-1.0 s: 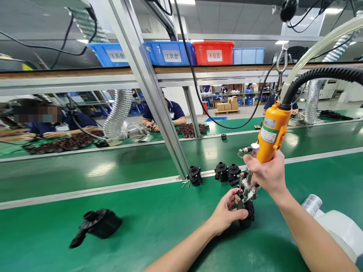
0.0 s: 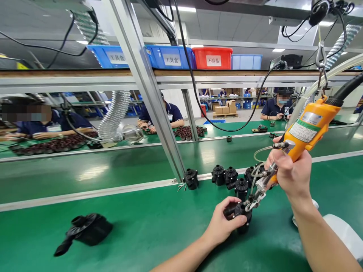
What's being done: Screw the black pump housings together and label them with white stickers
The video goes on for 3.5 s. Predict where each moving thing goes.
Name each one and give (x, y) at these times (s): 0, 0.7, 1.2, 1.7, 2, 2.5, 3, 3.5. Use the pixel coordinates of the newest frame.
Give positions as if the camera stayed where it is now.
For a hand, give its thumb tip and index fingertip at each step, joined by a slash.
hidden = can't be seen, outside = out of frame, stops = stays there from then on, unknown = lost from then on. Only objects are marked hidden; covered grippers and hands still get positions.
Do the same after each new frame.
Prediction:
orange electric screwdriver: (298, 141) (271, 147) (300, 142) (337, 136) (333, 138) (304, 143) (297, 142) (268, 144)
black pump housing: (241, 217) (242, 218) (223, 207) (206, 196) stops
black pump housing: (91, 230) (91, 230) (91, 230) (83, 235) (156, 240) (244, 231) (241, 216) (242, 216)
left hand: (248, 220)/(241, 206) (249, 219)/(241, 208) (226, 206)/(222, 194) (98, 217)/(88, 215) (159, 239)/(168, 219) (251, 229)/(244, 220) (252, 214)/(244, 207) (252, 214)/(245, 206)
right hand: (271, 152)/(277, 144) (246, 159)/(258, 162) unknown

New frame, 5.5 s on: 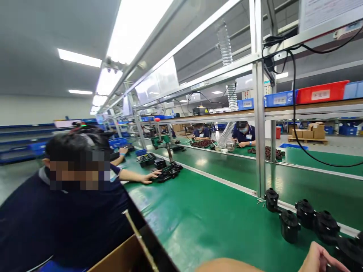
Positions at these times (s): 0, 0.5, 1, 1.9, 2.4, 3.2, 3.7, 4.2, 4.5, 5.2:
black pump housing: hidden hidden (347, 271) (347, 265) outside (346, 266) (348, 268) (349, 271) (349, 271) (330, 233)

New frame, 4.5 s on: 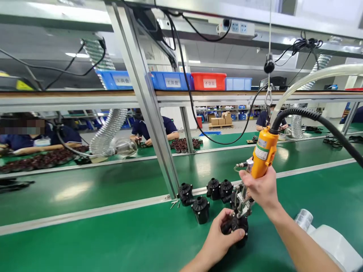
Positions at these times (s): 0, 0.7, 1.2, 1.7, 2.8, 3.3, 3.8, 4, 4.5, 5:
orange electric screwdriver: (259, 162) (282, 149) (266, 155) stops
black pump housing: (238, 230) (226, 210) stops
white sticker sheet: (335, 246) (335, 246) (333, 243) (319, 231) (316, 230) (321, 231) (314, 230) (311, 233) stops
small white sticker: hidden hidden hidden hidden hidden (337, 203) (327, 203) (325, 202) (336, 205) (340, 201)
right hand: (240, 170)/(252, 164) (271, 157)/(275, 149) (343, 228)/(341, 227) (334, 225)/(331, 221) (332, 237)/(331, 240) (338, 233)/(342, 211) (327, 231)/(330, 211) (325, 233)/(325, 218) (330, 232)/(335, 217) (328, 232)/(341, 209)

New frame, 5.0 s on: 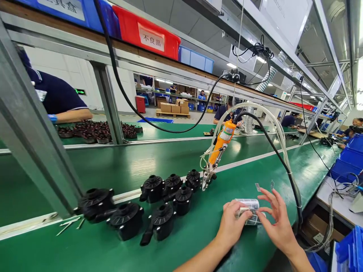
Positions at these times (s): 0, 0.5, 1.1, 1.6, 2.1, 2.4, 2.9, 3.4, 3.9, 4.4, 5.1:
black pump housing: (162, 221) (162, 221) (158, 247) (154, 271) (153, 269) (153, 269) outside outside outside stops
black pump housing: (183, 200) (183, 200) (183, 200) (183, 200) (183, 200) (183, 200) (183, 200) (183, 200) (183, 200) (176, 221) (166, 248)
white sticker sheet: (250, 215) (250, 216) (251, 229) stops
small white sticker: hidden hidden (261, 208) (177, 248) outside outside outside hidden hidden hidden hidden
small white sticker: (258, 187) (267, 182) (274, 199) (191, 197) (176, 211) (176, 213) (182, 214) (175, 221) (186, 219) (194, 231) (174, 249)
small white sticker: (272, 184) (280, 181) (279, 206) (201, 190) (190, 202) (187, 205) (193, 206) (198, 206) (204, 207) (211, 200) (189, 209)
small white sticker: hidden hidden (199, 189) hidden hidden hidden hidden hidden (180, 176) (189, 181) hidden
left hand: (249, 211)/(249, 211) (242, 206)/(245, 205) (187, 225)/(202, 202) (165, 232)/(175, 209) (166, 233)/(174, 209) (166, 233)/(174, 208) (165, 237)/(173, 210) (158, 270)/(176, 224) (171, 210)/(181, 176) (183, 210)/(191, 182) (178, 215)/(184, 194)
right hand: (262, 211)/(272, 191) (264, 208)/(276, 188) (257, 223)/(272, 206) (191, 234)/(202, 202) (169, 257)/(189, 212) (168, 260)/(185, 217) (175, 258)/(182, 226) outside/(181, 225) (188, 262)/(203, 218) (200, 228)/(212, 208) (179, 241)/(192, 215)

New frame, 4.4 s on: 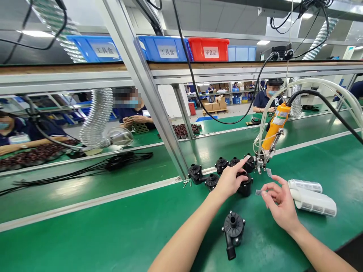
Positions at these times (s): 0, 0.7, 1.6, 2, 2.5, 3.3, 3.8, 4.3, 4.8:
black pump housing: (212, 182) (212, 182) (212, 182) (215, 185) (228, 199) (229, 198) (227, 198) (228, 203) (221, 207)
black pump housing: (244, 184) (243, 198) (246, 201) (252, 210) (249, 226) stops
small white sticker: (259, 193) (246, 201) (248, 205) hidden hidden hidden hidden hidden hidden
small white sticker: (269, 172) (250, 177) (251, 174) (250, 177) (236, 177) (229, 200) (229, 200) hidden hidden
small white sticker: (247, 157) hidden hidden hidden hidden hidden hidden hidden (239, 178)
left hand: (247, 178)/(248, 158) (244, 181)/(243, 168) (249, 186)/(248, 172) (213, 185)/(223, 160) (226, 181)/(228, 167) (227, 180)/(230, 166) (226, 180)/(229, 166) (228, 183)/(229, 166) (235, 189)/(237, 180)
right hand: (264, 191)/(270, 179) (249, 197)/(253, 183) (243, 207)/(252, 180) (258, 221)/(253, 183) (240, 180)/(242, 183) (230, 195)/(236, 201) (232, 197)/(235, 201) (230, 218)/(223, 194) (240, 178)/(241, 182)

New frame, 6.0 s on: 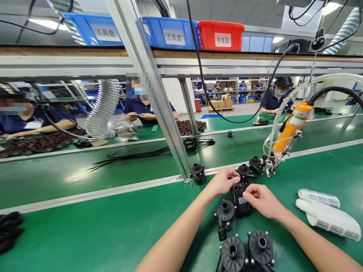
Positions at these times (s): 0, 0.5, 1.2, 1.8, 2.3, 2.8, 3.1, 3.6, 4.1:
white sticker sheet: (331, 219) (331, 219) (331, 219) (331, 219) (331, 219) (328, 206) (329, 205) (334, 205) (334, 200)
small white sticker: hidden hidden hidden hidden hidden hidden hidden (344, 206) outside
left hand: (241, 180)/(241, 181) (240, 180)/(241, 181) (241, 180)/(240, 181) (245, 194)/(246, 192) unknown
right hand: (242, 194)/(248, 201) (243, 195)/(247, 200) (242, 196)/(245, 200) (238, 217)/(239, 188) (350, 231)/(352, 226) (345, 214)/(335, 207) (348, 208)/(340, 212) (352, 218)/(342, 209) (353, 207)/outside

